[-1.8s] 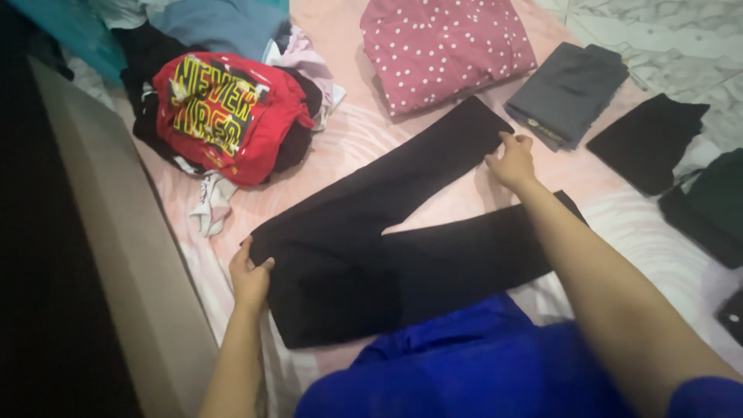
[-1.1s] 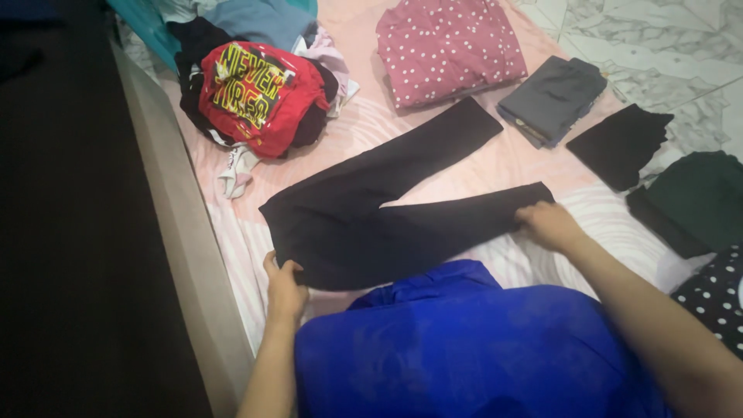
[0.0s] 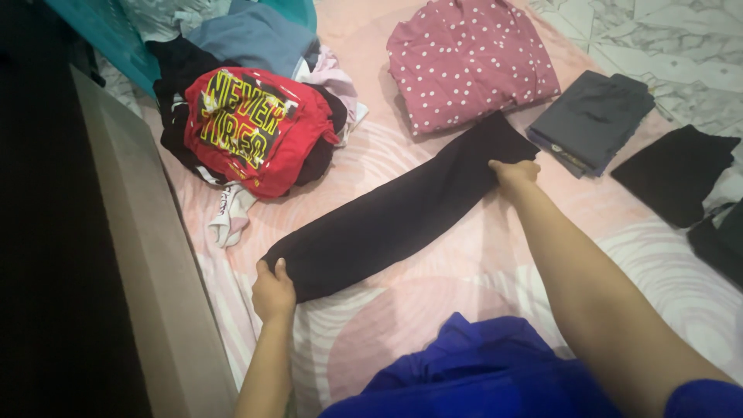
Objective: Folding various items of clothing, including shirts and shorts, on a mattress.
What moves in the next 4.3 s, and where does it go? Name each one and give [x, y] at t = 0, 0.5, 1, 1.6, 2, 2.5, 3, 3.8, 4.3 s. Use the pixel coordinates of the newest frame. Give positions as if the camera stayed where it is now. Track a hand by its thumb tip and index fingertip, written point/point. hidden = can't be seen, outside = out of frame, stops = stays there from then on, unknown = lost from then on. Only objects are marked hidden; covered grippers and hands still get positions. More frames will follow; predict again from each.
black leggings: [397, 216] [426, 232] [443, 254] [440, 247] [440, 247] [443, 245] [443, 254] [405, 260] [383, 265]
left hand: [280, 259]/[268, 267] [291, 255]/[279, 270] [299, 257]/[287, 255] [373, 249]/[362, 225] [359, 263]/[325, 232] [299, 258]/[270, 270] [301, 271]/[299, 268] [304, 275]/[297, 264] [306, 286]/[295, 269]
right hand: [493, 161]/[524, 164] [556, 194]/[558, 189] [521, 202]/[519, 187] [426, 228]/[428, 201] [512, 212]/[530, 185] [585, 211]/[623, 219] [556, 232]/[593, 226] [492, 220]/[508, 193] [390, 274]/[394, 259]

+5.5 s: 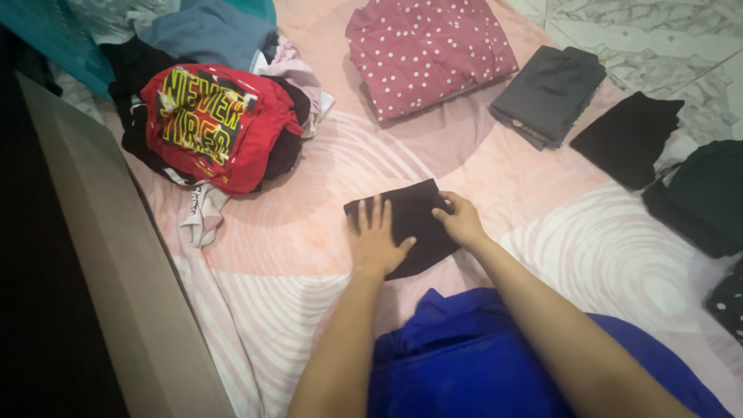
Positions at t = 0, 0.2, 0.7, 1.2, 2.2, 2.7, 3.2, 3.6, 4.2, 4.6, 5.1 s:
black leggings: [406, 223] [401, 222] [409, 226] [403, 233] [629, 258] [617, 212] [521, 209] [520, 220] stops
small black folded shorts: [627, 138] [627, 138] [627, 138] [627, 138] [627, 138] [627, 138] [627, 138] [627, 138] [639, 124] [644, 139] [521, 207]
left hand: [411, 235]/[386, 195] [417, 245]/[383, 199] [422, 248]/[382, 208] [386, 244]/[368, 239] [508, 287]/[508, 281] [448, 263]/[446, 256] [440, 252]/[441, 251] [446, 256]/[446, 256] [452, 258]/[450, 258] [456, 257]/[454, 257] [456, 258]/[456, 258]
right hand: [432, 209]/[434, 194] [412, 208]/[429, 185] [427, 210]/[443, 185] [432, 247]/[434, 265] [658, 250]/[659, 222] [644, 215]/[642, 195] [548, 215]/[539, 200] [595, 183]/[613, 181] [613, 157]/[625, 132] [672, 139]/[661, 130] [507, 267]/[493, 225]

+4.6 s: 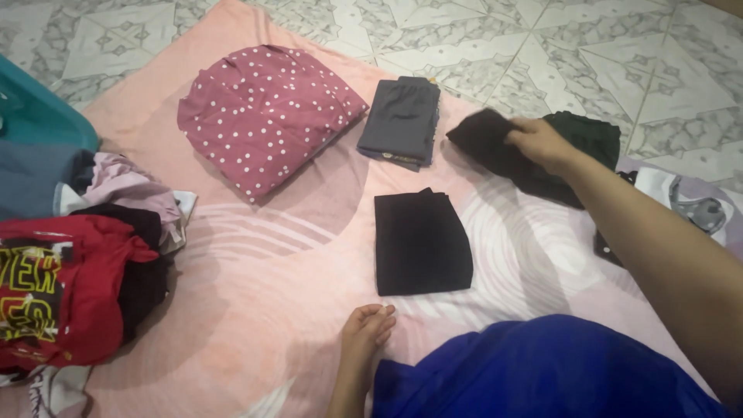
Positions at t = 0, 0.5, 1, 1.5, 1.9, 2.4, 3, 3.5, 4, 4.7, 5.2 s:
black leggings: [421, 244] [421, 244] [421, 244] [421, 259] [426, 255] [450, 216] [475, 153] hidden hidden hidden hidden
small black folded shorts: [490, 142] [423, 237] [424, 244] [433, 239] [447, 236] [501, 198] [502, 128] [455, 214] stops
red printed T-shirt: [60, 290] [60, 290] [60, 290] [60, 290] [60, 290] [60, 290] [60, 290] [60, 290] [60, 290] [32, 342] [299, 327]
left hand: [383, 309]/[382, 307] [383, 311]/[384, 308] [388, 311]/[384, 306] [457, 255]/[425, 204] [411, 241]/[376, 221] [437, 222]/[416, 208] [446, 226]/[416, 210] [344, 276]/[309, 256] [172, 274]/[136, 248] [166, 268]/[155, 257] [129, 309]/[143, 294]
right hand: [507, 138]/[497, 132] [430, 300]/[402, 264] [428, 231]/[424, 202] [442, 209]/[441, 229] [428, 237]/[433, 234] [467, 203]/[469, 178] [491, 150]/[519, 129] [338, 278]/[330, 250] [244, 346]/[236, 310] [212, 330]/[214, 284] [309, 298]/[307, 280]

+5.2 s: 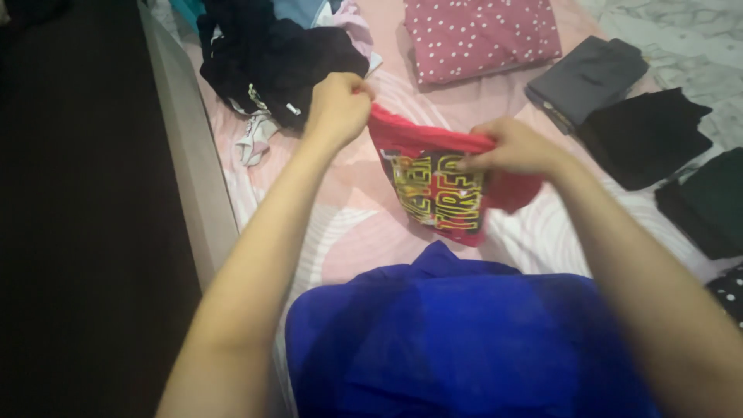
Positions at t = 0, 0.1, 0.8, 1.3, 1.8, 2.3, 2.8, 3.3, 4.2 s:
red printed T-shirt: [450, 176] [480, 164] [453, 137] [459, 186] [462, 195] stops
left hand: [361, 94]/[369, 92] [384, 111]/[371, 95] [392, 203]/[394, 186] [417, 226]/[412, 193] [405, 225]/[387, 199] [402, 231]/[396, 238] [420, 255]/[404, 235] [395, 245]/[394, 235] [387, 263]/[387, 260]
right hand: [463, 168]/[465, 159] [494, 155]/[496, 145] [553, 166]/[545, 159] [522, 215]/[530, 216] [552, 243]/[548, 246] [518, 230]/[529, 228] [419, 246]/[423, 246] [426, 243]/[430, 239] [423, 260]/[423, 253]

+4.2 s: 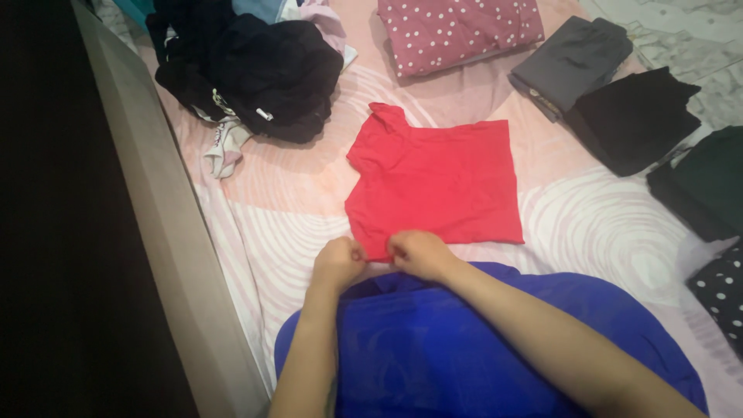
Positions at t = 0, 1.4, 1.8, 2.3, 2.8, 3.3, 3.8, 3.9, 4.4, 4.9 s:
red printed T-shirt: [433, 183] [431, 198] [432, 184] [434, 180] [437, 185] [437, 185] [440, 192] [443, 194] [426, 196] [429, 194]
left hand: [362, 258]/[362, 254] [391, 166]/[369, 135] [372, 131]/[364, 120] [401, 136]/[381, 108] [398, 133]/[378, 105] [387, 204]/[368, 177] [370, 234]/[356, 236] [367, 238]/[364, 234] [367, 258]/[348, 218] [374, 253]/[355, 211]
right hand: [397, 252]/[397, 245] [465, 157]/[479, 132] [428, 111]/[429, 104] [414, 109]/[425, 111] [470, 138]/[487, 114] [461, 204]/[478, 174] [427, 244]/[431, 232] [394, 268]/[395, 251] [377, 285]/[376, 273] [407, 250]/[409, 236]

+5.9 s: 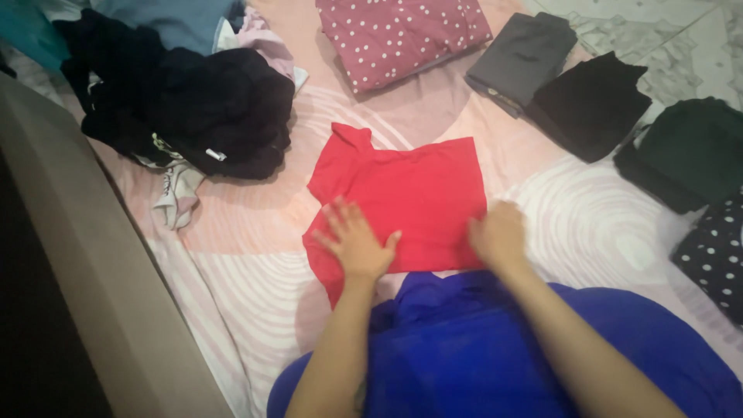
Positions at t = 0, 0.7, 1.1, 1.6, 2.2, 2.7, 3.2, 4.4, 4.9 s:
red printed T-shirt: [399, 207] [399, 207] [399, 207] [394, 223] [396, 233] [396, 204] [400, 204] [405, 197] [406, 202]
left hand: [403, 234]/[355, 201] [394, 182]/[380, 149] [318, 197]/[303, 179] [326, 317]/[341, 294] [337, 306]/[338, 300] [339, 206]/[332, 211] [348, 246]/[336, 201] [322, 165]/[320, 155] [349, 163]/[341, 155]
right hand: [463, 225]/[481, 214] [408, 184]/[414, 154] [469, 192]/[487, 158] [480, 283]/[469, 264] [498, 277]/[495, 272] [481, 208]/[479, 213] [478, 205]/[488, 207] [471, 155]/[476, 141] [479, 157]/[474, 153]

